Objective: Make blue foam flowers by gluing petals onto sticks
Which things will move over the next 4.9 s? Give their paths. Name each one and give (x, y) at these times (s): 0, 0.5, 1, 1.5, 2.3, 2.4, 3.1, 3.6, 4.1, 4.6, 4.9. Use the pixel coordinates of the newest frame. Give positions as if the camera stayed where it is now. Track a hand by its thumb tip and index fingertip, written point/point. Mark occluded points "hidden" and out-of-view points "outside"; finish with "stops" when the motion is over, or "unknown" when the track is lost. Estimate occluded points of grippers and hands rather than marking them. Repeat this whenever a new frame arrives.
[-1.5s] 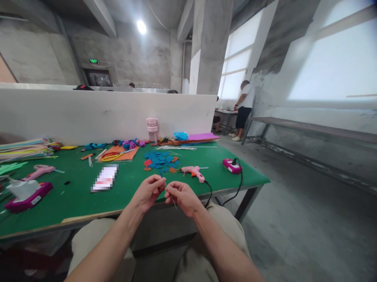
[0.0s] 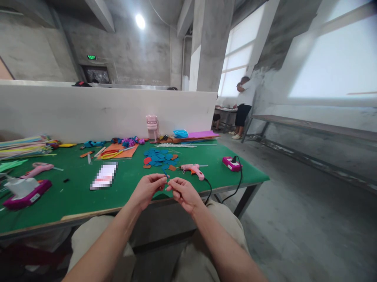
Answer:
thin stick with rolled blue foam tip: (168, 183) (163, 183) (162, 181) (162, 182) (167, 180) (168, 180) (173, 183) (173, 183) (174, 183) (174, 182) (177, 184)
left hand: (167, 179)/(168, 178) (163, 176)/(164, 178) (163, 176)/(163, 179) (162, 177)/(162, 179) (167, 178)/(167, 180) (167, 177)/(166, 179) (175, 186)/(175, 187) (175, 184)/(176, 185) (176, 184)/(178, 183) (176, 183)/(177, 184) (178, 196)/(176, 198)
right hand: (170, 182)/(171, 185) (171, 181)/(163, 185) (167, 184)/(162, 181) (166, 185)/(160, 181) (169, 181)/(168, 183) (173, 178)/(171, 179) (175, 177)/(174, 177) (175, 177)/(174, 178) (177, 176)/(175, 179) (175, 177)/(174, 179) (180, 173)/(179, 175)

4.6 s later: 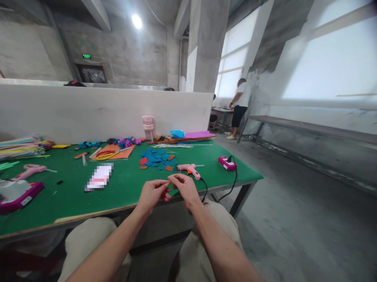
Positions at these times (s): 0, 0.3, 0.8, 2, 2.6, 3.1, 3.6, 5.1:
left hand: (172, 183)/(173, 184) (173, 196)/(172, 198) (172, 186)/(171, 188) (171, 184)/(170, 188) (172, 184)/(172, 186) (168, 183)/(169, 184) (165, 182)/(168, 181) (170, 184)/(170, 185)

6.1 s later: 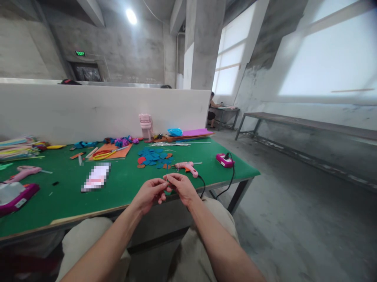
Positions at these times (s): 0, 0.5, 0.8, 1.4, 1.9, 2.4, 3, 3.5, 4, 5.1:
thin stick with rolled blue foam tip: (166, 180) (162, 179) (159, 179) (159, 179) (157, 178) (157, 177) (151, 181) (161, 183) (164, 176) (157, 179)
left hand: (169, 183)/(169, 186) (159, 176)/(160, 177) (163, 178)/(162, 178) (161, 177)/(159, 178) (160, 176)/(159, 177) (160, 176)/(160, 178) (145, 168)/(144, 171) (163, 179)/(163, 180) (155, 181)/(155, 172) (157, 175)/(159, 175)
right hand: (167, 177)/(165, 178) (164, 178)/(162, 181) (161, 182)/(159, 186) (160, 182)/(158, 186) (160, 184)/(158, 187) (159, 184)/(158, 186) (158, 195)/(159, 198) (160, 184)/(160, 186) (164, 180)/(162, 183) (159, 187)/(157, 190)

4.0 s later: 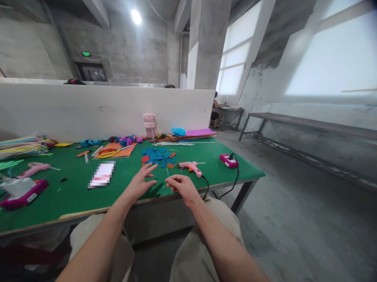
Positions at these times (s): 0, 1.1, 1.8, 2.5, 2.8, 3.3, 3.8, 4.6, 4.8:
thin stick with rolled blue foam tip: (168, 175) (161, 178) (161, 181) (141, 151) (144, 154) hidden hidden hidden hidden
blue foam petal: hidden hidden hidden hidden (161, 165) (152, 164) (158, 162) (161, 166) (159, 167)
left hand: (159, 180)/(159, 171) (162, 174)/(164, 174) (161, 172)/(161, 176) (142, 150)/(143, 151) (146, 155)/(148, 157) (152, 162)/(152, 164) (158, 163)/(157, 165) (156, 166)/(156, 166) (159, 166)/(158, 166)
right hand: (168, 179)/(166, 182) (163, 186)/(161, 189) (163, 185)/(160, 188) (165, 160)/(166, 162) (165, 163)/(163, 164) (152, 162)/(155, 161) (157, 164)/(161, 164) stops

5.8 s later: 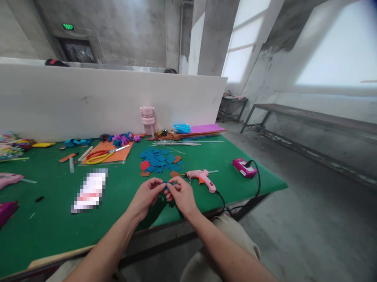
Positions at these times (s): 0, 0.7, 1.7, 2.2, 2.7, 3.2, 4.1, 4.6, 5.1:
blue foam petal: (166, 189) (158, 197) stops
pink hot glue gun: (201, 177) (200, 177) (180, 186) (172, 189) (171, 191) (170, 192) (171, 191) stops
left hand: (168, 183)/(165, 184) (159, 191)/(157, 194) stops
right hand: (167, 185)/(168, 185) (206, 184)/(210, 186) (183, 194)/(181, 196) (176, 196)/(175, 204) (174, 198)/(173, 204) (173, 198)/(171, 203) (174, 197)/(172, 202) (175, 196)/(174, 200) (176, 195)/(174, 199)

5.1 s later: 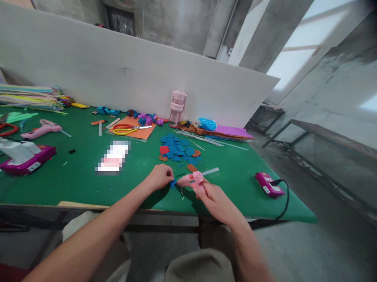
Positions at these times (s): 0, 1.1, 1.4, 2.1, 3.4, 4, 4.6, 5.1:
thin stick with rolled blue foam tip: (179, 167) (179, 167) (179, 167) (179, 168) (180, 167) hidden hidden (189, 188)
blue foam petal: (173, 184) (174, 183) (174, 183) (173, 184) (174, 183) (176, 175) (179, 174) (196, 163)
pink hot glue gun: (193, 180) (195, 180) (195, 180) (196, 181) (205, 177) (221, 176) (226, 177) (226, 177)
left hand: (173, 179)/(172, 180) (173, 179)/(172, 180) (173, 179)/(172, 181) (173, 178)/(172, 180) (174, 178)/(173, 180) (178, 169)/(175, 172) (180, 170)/(180, 172) (188, 167)/(186, 172)
right hand: (197, 187)/(192, 190) (198, 187)/(194, 189) (198, 188)/(194, 190) (199, 188)/(198, 196) (210, 180)/(203, 180) (225, 175)/(229, 184) (182, 174)/(181, 181) (200, 161)/(196, 167)

